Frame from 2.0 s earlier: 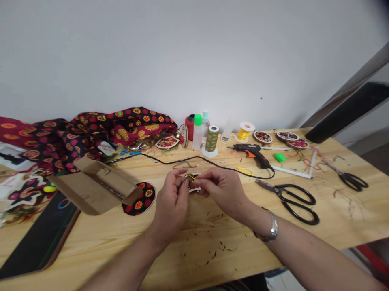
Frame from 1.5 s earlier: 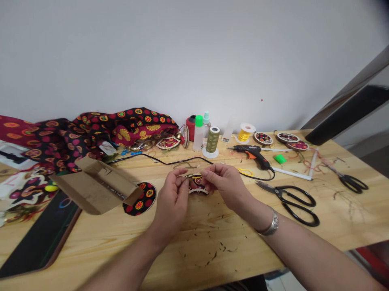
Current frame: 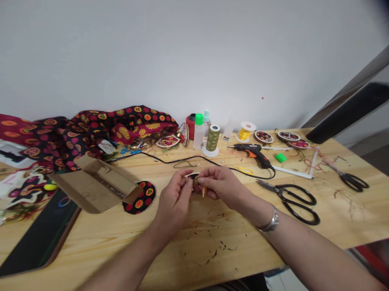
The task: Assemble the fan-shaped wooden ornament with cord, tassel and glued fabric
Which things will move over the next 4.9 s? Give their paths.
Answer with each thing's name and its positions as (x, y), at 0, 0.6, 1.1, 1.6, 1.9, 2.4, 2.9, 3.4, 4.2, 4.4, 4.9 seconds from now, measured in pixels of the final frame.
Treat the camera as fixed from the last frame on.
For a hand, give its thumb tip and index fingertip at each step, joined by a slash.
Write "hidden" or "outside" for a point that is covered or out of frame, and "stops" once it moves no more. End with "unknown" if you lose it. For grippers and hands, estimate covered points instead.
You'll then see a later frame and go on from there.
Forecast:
short yellow cord: (203, 191) (204, 191) (200, 183) (197, 177) (196, 175) (198, 181) (194, 176) (194, 179) (194, 173) (192, 176) (193, 177)
olive green thread tassel: (194, 182) (197, 182) (192, 177) (191, 175) (191, 176) (197, 181) (191, 176) (192, 177) (186, 173) stops
left hand: (194, 183)/(193, 172) (197, 182)/(203, 186) (194, 178)/(195, 187) (194, 178)/(196, 182) (195, 177)/(195, 183) (200, 182)/(200, 189) (194, 177)/(194, 183) (191, 177)/(196, 177) (187, 172)/(188, 178) stops
right hand: (196, 181)/(199, 183) (198, 181)/(200, 184) (198, 174)/(199, 177) (201, 169)/(198, 171) (200, 172)/(200, 167) (202, 169)/(203, 167) (197, 175)/(197, 174) (197, 183)/(198, 186) (196, 177)/(198, 181) (196, 181)/(198, 184) (196, 182)/(197, 184)

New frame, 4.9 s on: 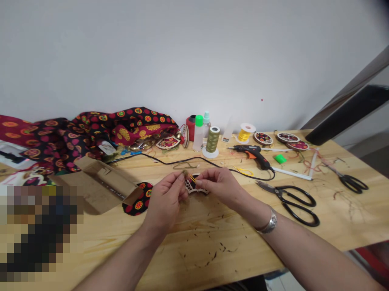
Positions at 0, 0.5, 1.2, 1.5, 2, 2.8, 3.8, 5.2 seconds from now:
left hand: (187, 174)/(188, 180) (188, 176)/(190, 179) (186, 175)/(190, 177) (187, 178)/(191, 178) (187, 181)/(192, 179) (188, 184)/(194, 179) (192, 187)/(201, 183) (194, 182)/(197, 186)
right hand: (196, 183)/(197, 185) (195, 183)/(194, 187) (197, 182)/(198, 188) (193, 187)/(198, 194) (194, 188)/(199, 196) (194, 181)/(200, 189) (198, 176)/(200, 179) (198, 177)/(199, 176)

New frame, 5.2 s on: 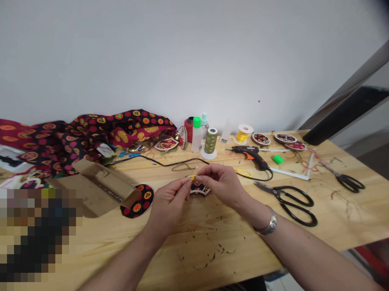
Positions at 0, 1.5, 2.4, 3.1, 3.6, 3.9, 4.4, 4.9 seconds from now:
left hand: (192, 184)/(195, 187) (198, 187)/(200, 194) (199, 186)/(200, 194) (197, 183)/(198, 191) (197, 183)/(197, 193) (198, 184)/(197, 195) (198, 184)/(200, 192) (197, 184)/(199, 191)
right hand: (196, 179)/(197, 178) (198, 182)/(198, 184) (198, 180)/(197, 183) (195, 178)/(194, 182) (201, 177)/(196, 184) (200, 179)/(198, 185) (202, 181)/(200, 187) (199, 181)/(194, 182)

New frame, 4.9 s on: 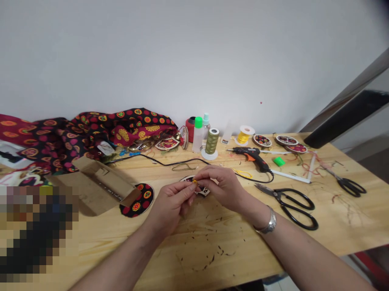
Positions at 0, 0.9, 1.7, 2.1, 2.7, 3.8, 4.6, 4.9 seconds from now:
short yellow cord: (195, 183) (198, 183) (199, 180) (198, 176) (205, 174) (229, 149) (207, 175) (205, 174)
olive green thread tassel: hidden hidden hidden hidden (198, 181) (215, 166) (201, 182) (200, 182)
left hand: (198, 185)/(199, 192) (200, 185)/(203, 190) (200, 185)/(200, 192) (199, 184)/(197, 194) (196, 184)/(198, 196) (191, 180)/(194, 180) (199, 188)/(203, 185) (200, 186)/(202, 190)
right hand: (200, 181)/(194, 182) (203, 176)/(204, 182) (202, 173)/(206, 178) (202, 169)/(196, 183) (197, 180)/(200, 186) (225, 151)/(229, 162) (200, 179)/(203, 186) (200, 178)/(203, 186)

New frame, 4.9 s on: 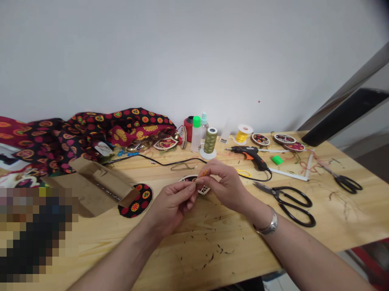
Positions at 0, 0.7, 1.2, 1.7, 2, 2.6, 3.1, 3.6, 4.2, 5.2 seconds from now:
short yellow cord: (204, 174) (203, 173) (202, 175) (203, 174) (203, 173) (197, 179) (185, 162) (165, 152) (166, 156) (183, 164)
olive green thread tassel: (199, 182) (199, 182) (198, 185) (197, 184) (198, 184) (196, 183) (179, 184) (170, 182) (171, 181) (180, 187)
left hand: (198, 186)/(201, 189) (198, 188)/(203, 191) (199, 189)/(204, 181) (198, 188)/(203, 182) (197, 188)/(202, 185) (195, 187)/(199, 191) (183, 177)/(187, 178) (167, 173)/(170, 167) (169, 171)/(175, 167) (183, 176)/(187, 176)
right hand: (199, 178)/(201, 186) (199, 177)/(205, 185) (197, 180)/(202, 189) (198, 178)/(204, 186) (198, 177)/(204, 186) (198, 174)/(200, 185) (198, 194)/(185, 161) (196, 199)/(194, 203) (200, 193)/(195, 199) (203, 170)/(205, 176)

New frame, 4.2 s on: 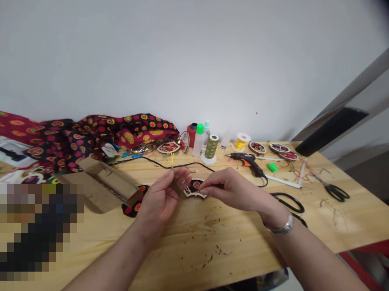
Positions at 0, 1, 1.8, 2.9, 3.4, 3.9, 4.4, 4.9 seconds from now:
short yellow cord: (172, 159) (188, 167) (191, 167) (191, 166) (191, 167) (201, 176) (211, 185) (198, 174)
olive green thread tassel: (176, 183) (184, 189) (186, 188) (188, 179) (188, 179) (202, 191) (203, 194) (193, 183)
left hand: (174, 173)/(180, 170) (187, 179)/(191, 179) (193, 181)/(195, 176) (191, 180)/(192, 177) (191, 179)/(192, 181) (203, 194)/(208, 193) (203, 193)/(207, 197) (194, 184)/(194, 194)
right hand: (204, 194)/(199, 200) (206, 173)/(208, 180) (191, 188)/(192, 194) (193, 186)/(196, 191) (200, 186)/(199, 187) (203, 184)/(202, 187) (203, 181)/(204, 184) (199, 190)/(196, 194)

